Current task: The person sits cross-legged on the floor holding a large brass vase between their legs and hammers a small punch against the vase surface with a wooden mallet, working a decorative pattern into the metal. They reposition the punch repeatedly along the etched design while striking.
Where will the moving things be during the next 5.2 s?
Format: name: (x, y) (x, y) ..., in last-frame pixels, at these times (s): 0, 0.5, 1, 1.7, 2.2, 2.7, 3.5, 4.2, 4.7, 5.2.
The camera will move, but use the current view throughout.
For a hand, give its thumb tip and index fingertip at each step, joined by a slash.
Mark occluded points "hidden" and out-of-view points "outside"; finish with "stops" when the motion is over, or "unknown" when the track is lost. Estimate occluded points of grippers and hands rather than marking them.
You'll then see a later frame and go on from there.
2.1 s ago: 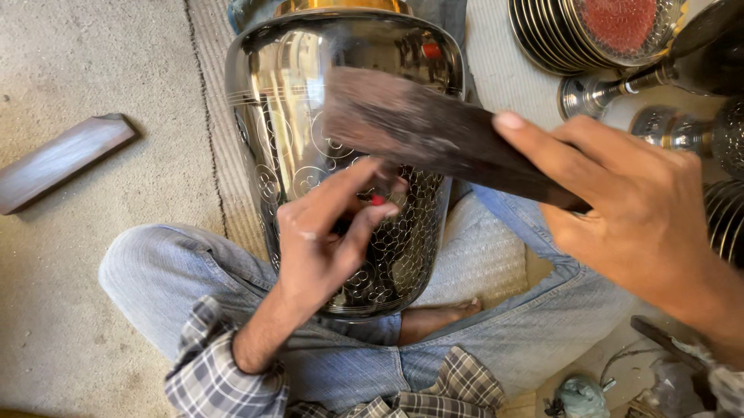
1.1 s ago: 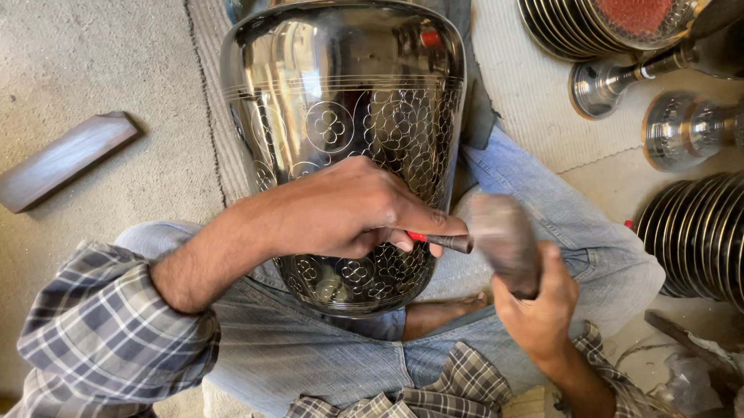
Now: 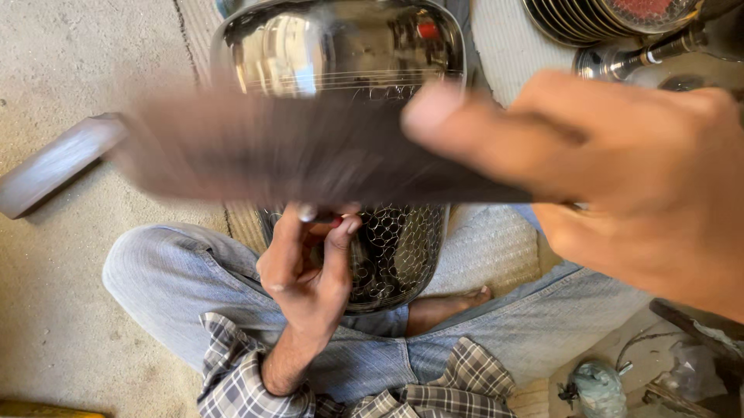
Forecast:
dark wooden mallet: (349, 151) (412, 137) (466, 195) (547, 165) (381, 192) (346, 191) (458, 155) (490, 207) (367, 194) (378, 201)
small metal punch with red band: (325, 217) (349, 204) (392, 215) (396, 221) hidden hidden (376, 211) (400, 234) (390, 230) (380, 227)
left hand: (343, 214)/(319, 195) (366, 215)/(346, 178) (374, 226)/(400, 213) (360, 225)/(401, 207) (337, 231)/(326, 212) (336, 234)/(308, 212) (371, 223)/(384, 195) (362, 236)/(415, 216) (342, 229)/(329, 220) (344, 232)/(323, 213)
right hand: (538, 174)/(430, 117) (547, 153)/(472, 109) (541, 236)/(521, 178) (522, 236)/(538, 177) (544, 186)/(425, 141) (532, 180)/(388, 167) (518, 222)/(525, 146) (513, 248)/(547, 190) (530, 181)/(419, 168) (540, 194)/(411, 174)

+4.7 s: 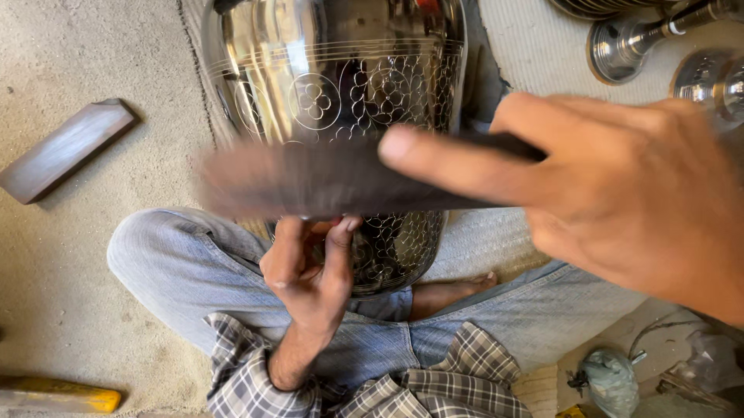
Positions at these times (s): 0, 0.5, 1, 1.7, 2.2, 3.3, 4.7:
dark wooden mallet: (366, 176) (378, 184) (448, 169) (486, 228) (482, 138) (377, 178) (452, 160)
small metal punch with red band: (393, 215) (382, 211) (372, 207) (416, 237) (366, 209) (306, 216) (368, 190)
left hand: (344, 215)/(331, 205) (346, 216)/(325, 198) (376, 208)/(381, 183) (375, 228)/(443, 224) (367, 215)/(373, 193) (329, 216)/(304, 196) (376, 201)/(377, 173)
right hand: (536, 161)/(418, 148) (546, 175)/(410, 155) (532, 200)/(514, 130) (502, 246)/(536, 225) (521, 217)/(543, 125) (527, 186)/(407, 151) (549, 199)/(532, 135)

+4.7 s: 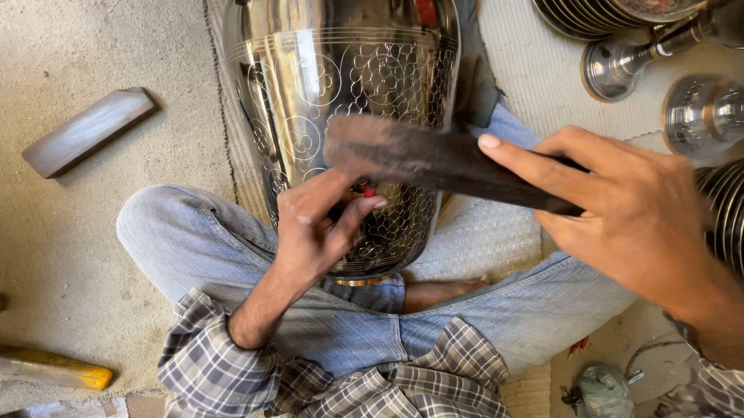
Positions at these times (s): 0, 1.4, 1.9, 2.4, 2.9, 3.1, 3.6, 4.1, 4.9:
dark wooden mallet: (448, 160) (529, 132) (453, 152) (410, 134) (385, 181) (390, 181) (684, 104) (524, 186) (493, 219)
small metal punch with red band: (367, 189) (373, 188) (378, 195) (347, 206) (337, 218) (350, 212) (383, 196) (423, 209) (418, 222)
left hand: (375, 200)/(378, 174) (378, 200)/(379, 158) (379, 201)/(383, 167) (358, 208)/(345, 178) (346, 213)/(326, 194) (352, 213)/(336, 199) (388, 208)/(385, 170) (389, 218)/(436, 193) (391, 221)/(437, 204)
right hand: (540, 202)/(521, 135) (540, 210)/(608, 121) (534, 198)/(508, 119) (532, 183)/(460, 105) (541, 175)/(406, 153) (544, 178)/(408, 158) (559, 191)/(612, 145) (533, 242)/(543, 186) (519, 253)/(540, 209)

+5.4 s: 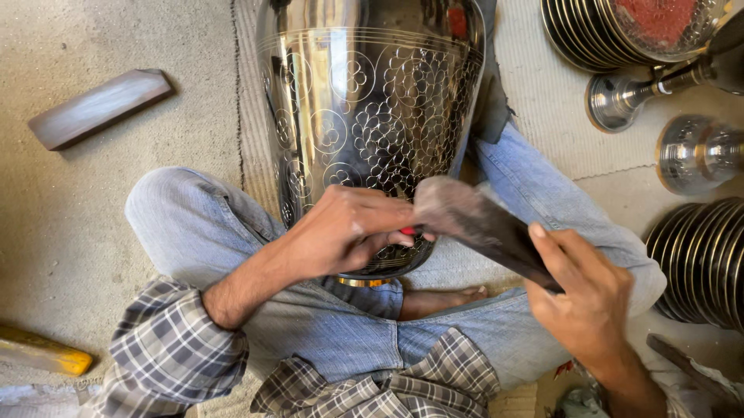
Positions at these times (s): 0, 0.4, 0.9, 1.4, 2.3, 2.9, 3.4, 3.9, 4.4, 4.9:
dark wooden mallet: (486, 230) (492, 254) (652, 195) (446, 187) (643, 294) (658, 255) (521, 206) (469, 208) (408, 202) (427, 192)
small metal punch with red band: (410, 230) (428, 244) (416, 224) (370, 217) (440, 251) (436, 232) (412, 226) (392, 230) (407, 236) (423, 243)
left hand: (389, 232)/(435, 215) (396, 244)/(448, 235) (387, 230)/(432, 204) (379, 216)/(372, 194) (413, 251)/(473, 247) (388, 243)/(451, 211) (390, 236)/(426, 202) (398, 232)/(403, 221) (361, 231)/(344, 218) (385, 234)/(381, 229)
right hand: (527, 270)/(567, 235) (509, 293)/(548, 254) (547, 257)/(579, 224) (558, 210)/(481, 162) (542, 293)/(644, 273) (558, 269)/(623, 247) (542, 258)/(549, 213) (557, 230)/(522, 173) (559, 196)/(444, 172) (557, 198)/(455, 164)

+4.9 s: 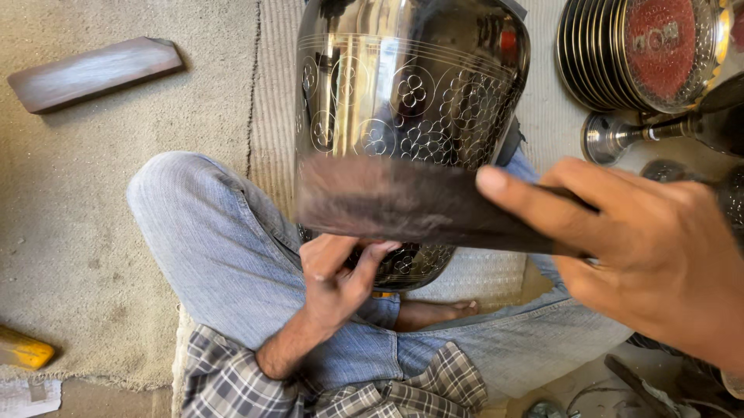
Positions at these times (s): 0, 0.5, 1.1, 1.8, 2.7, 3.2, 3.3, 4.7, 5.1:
dark wooden mallet: (439, 207) (558, 268) (532, 255) (445, 184) (506, 241) (622, 335) (516, 288) (462, 115) (480, 170)
small metal punch with red band: (426, 255) (441, 263) (431, 249) (357, 220) (420, 238) (440, 267) (432, 264) (360, 211) (389, 210)
left hand: (386, 242)/(383, 236) (410, 260)/(465, 251) (390, 251)/(453, 231) (372, 228)/(348, 198) (403, 235)/(438, 223) (397, 252)/(468, 258) (397, 255)/(465, 258) (382, 222)/(360, 193) (393, 225)/(395, 189)
right hand: (562, 227)/(474, 183) (543, 291)/(612, 264) (541, 280)/(560, 251) (555, 227)/(491, 156) (555, 279)/(573, 227) (550, 307)/(577, 284) (547, 301)/(569, 288) (562, 187)/(511, 118) (556, 222)/(502, 158)

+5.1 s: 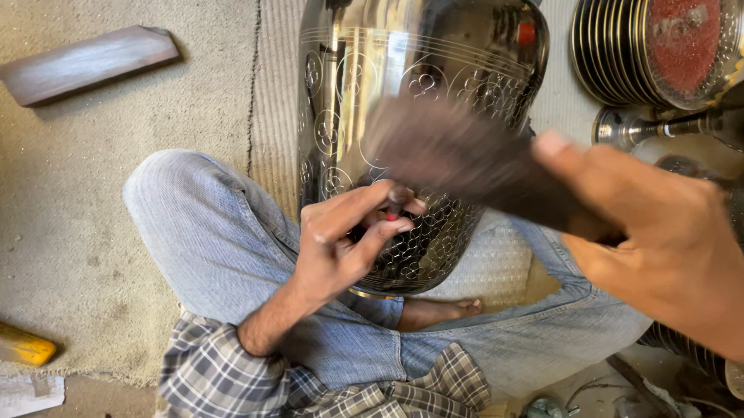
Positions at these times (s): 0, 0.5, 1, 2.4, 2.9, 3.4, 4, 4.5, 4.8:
dark wooden mallet: (488, 168) (515, 223) (596, 271) (518, 247) (531, 123) (510, 181) (586, 249) (539, 304) (494, 233)
small metal punch with red band: (394, 208) (410, 229) (442, 251) (427, 223) (351, 203) (411, 211) (437, 244) (438, 269) (379, 193)
left hand: (397, 223)/(400, 187) (408, 237)/(432, 218) (398, 243)/(460, 233) (404, 214)/(454, 214) (375, 213)/(340, 181) (402, 225)/(415, 191) (388, 239)/(461, 226) (379, 249)/(458, 255) (389, 210)/(385, 163)
right hand: (566, 222)/(512, 157) (579, 253)/(601, 202) (548, 288)/(574, 256) (530, 285)/(563, 255) (564, 210)/(600, 145) (565, 245)/(565, 165) (516, 286)/(569, 255) (511, 294)/(539, 286) (539, 267)/(559, 236)

